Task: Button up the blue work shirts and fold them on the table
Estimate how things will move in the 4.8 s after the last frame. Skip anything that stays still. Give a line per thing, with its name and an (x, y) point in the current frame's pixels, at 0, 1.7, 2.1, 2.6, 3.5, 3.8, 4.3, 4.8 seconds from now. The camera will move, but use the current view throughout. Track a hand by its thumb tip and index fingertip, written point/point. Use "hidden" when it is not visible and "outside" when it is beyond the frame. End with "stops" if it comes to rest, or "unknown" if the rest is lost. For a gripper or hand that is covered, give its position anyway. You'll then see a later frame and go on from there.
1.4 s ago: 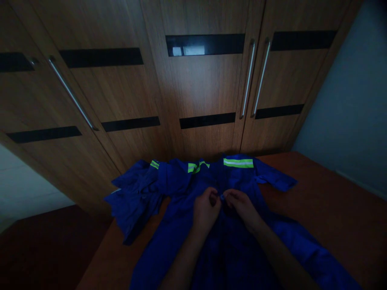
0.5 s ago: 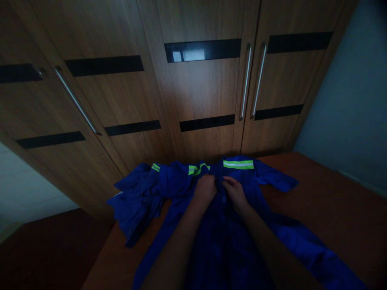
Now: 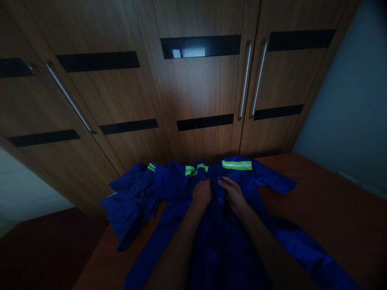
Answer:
left hand: (210, 187)/(211, 186) (214, 188)/(210, 185) (210, 187)/(209, 187) (209, 179)/(209, 180) (209, 183)/(212, 184) (210, 185)/(213, 185) (211, 181)/(212, 182) (213, 186)/(213, 184)
right hand: (219, 181)/(218, 178) (223, 183)/(222, 178) (223, 183)/(221, 179) (216, 185)/(215, 181) (214, 186)/(216, 182) (214, 186)/(216, 181) (210, 193)/(211, 180) (217, 183)/(215, 184)

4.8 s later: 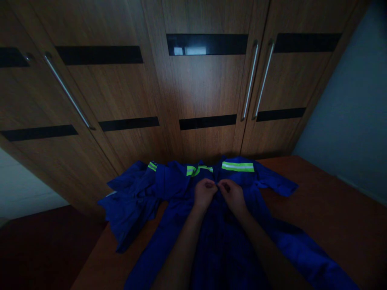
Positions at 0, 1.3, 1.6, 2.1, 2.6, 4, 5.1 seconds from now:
left hand: (215, 187)/(215, 185) (218, 171)/(216, 171) (216, 177)/(215, 178) (212, 173)/(214, 172) (212, 174)/(214, 174) stops
right hand: (219, 184)/(218, 185) (226, 174)/(223, 172) (222, 173)/(222, 172) (220, 176)/(220, 172) (219, 177)/(217, 174) (222, 177)/(220, 173) (217, 184)/(213, 172)

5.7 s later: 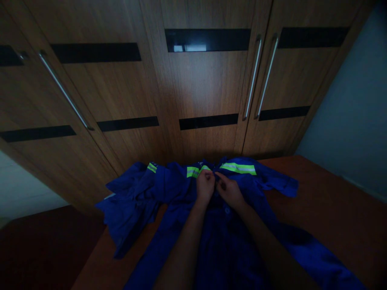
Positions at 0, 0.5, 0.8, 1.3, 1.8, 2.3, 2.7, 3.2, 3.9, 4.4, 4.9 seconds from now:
left hand: (212, 176)/(213, 175) (216, 180)/(218, 177) (216, 178)/(217, 178) (216, 182)/(217, 178) (219, 184)/(222, 186) (228, 194)/(229, 197) (222, 170)/(224, 168) (223, 173)/(223, 170) (222, 165)/(222, 163) (222, 168)/(223, 168) (221, 170)/(221, 169)
right hand: (217, 183)/(214, 174) (221, 181)/(219, 181) (222, 181)/(220, 182) (223, 175)/(221, 180) (227, 176)/(225, 178) (229, 179)/(229, 176) (235, 175)/(234, 170) (237, 170)/(233, 170) (227, 170)/(227, 166) (224, 173)/(226, 168) (221, 179)/(220, 166)

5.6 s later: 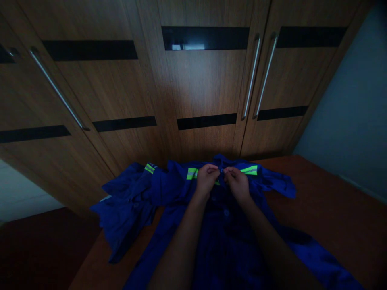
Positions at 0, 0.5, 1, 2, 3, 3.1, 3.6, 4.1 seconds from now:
blue work shirt with reflective stripes: (227, 228) (227, 228) (228, 232) (234, 228) (236, 234) (235, 234) (234, 234) (230, 226)
left hand: (220, 171)/(219, 170) (213, 169)/(213, 166) (190, 191)/(191, 193) (163, 189)/(163, 189) (226, 281)/(234, 247) (226, 287)/(235, 250) outside/(237, 259) outside/(237, 258)
right hand: (225, 170)/(224, 174) (228, 169)/(224, 170) (258, 186)/(256, 187) (272, 181)/(271, 176) (240, 195)/(235, 188) (245, 199)/(235, 192) (226, 197)/(223, 193) (223, 167)/(224, 166)

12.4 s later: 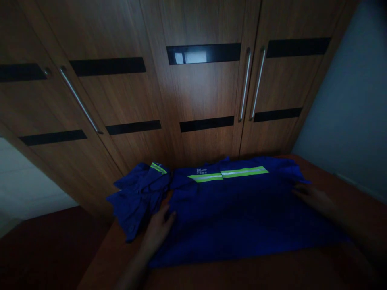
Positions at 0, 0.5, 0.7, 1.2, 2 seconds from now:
blue work shirt with reflective stripes: (236, 209) (241, 221) stops
left hand: (176, 211)/(177, 207) (176, 231)/(178, 225) (178, 229)/(181, 222) (181, 215)/(185, 215) (174, 211)/(175, 213)
right hand: (294, 189)/(293, 191) (313, 207)/(312, 204) (313, 205)/(312, 204) (311, 190)/(308, 195) (303, 192)/(304, 194)

